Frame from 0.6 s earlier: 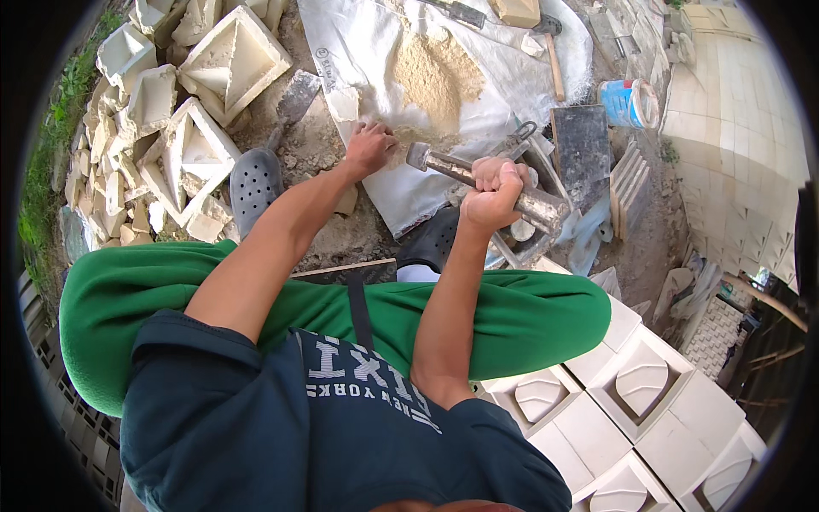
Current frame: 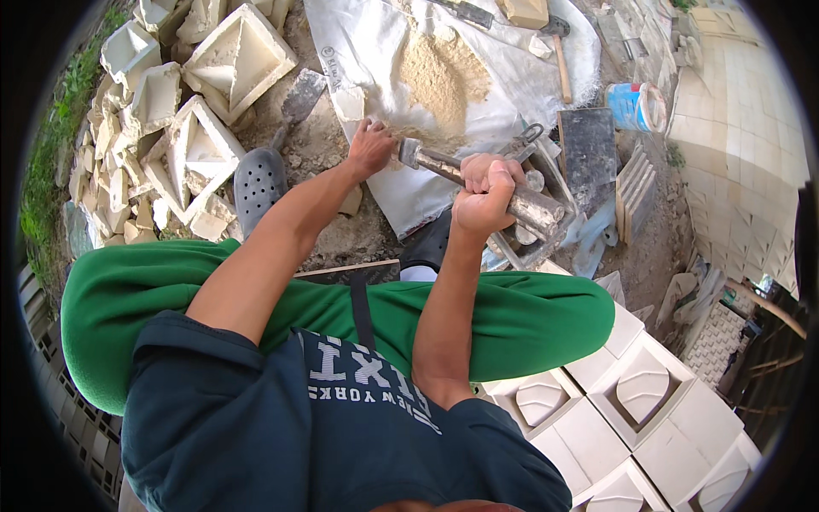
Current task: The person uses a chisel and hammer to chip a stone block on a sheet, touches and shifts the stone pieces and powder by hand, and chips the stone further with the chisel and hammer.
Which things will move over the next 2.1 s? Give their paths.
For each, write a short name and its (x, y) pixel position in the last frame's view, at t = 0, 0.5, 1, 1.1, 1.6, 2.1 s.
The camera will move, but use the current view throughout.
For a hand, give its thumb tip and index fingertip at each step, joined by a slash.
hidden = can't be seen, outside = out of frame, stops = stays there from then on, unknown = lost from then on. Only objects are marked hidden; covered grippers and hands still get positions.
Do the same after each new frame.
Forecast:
heavy metal bar with a flat striking head: (482, 182) (462, 164) (458, 158) (468, 174) (476, 173) (462, 160)
right hand: (495, 166)/(492, 189) (472, 148)/(466, 165) (467, 142)/(464, 161) (478, 150)/(471, 168) (483, 151)/(476, 172) (472, 146)/(464, 159)

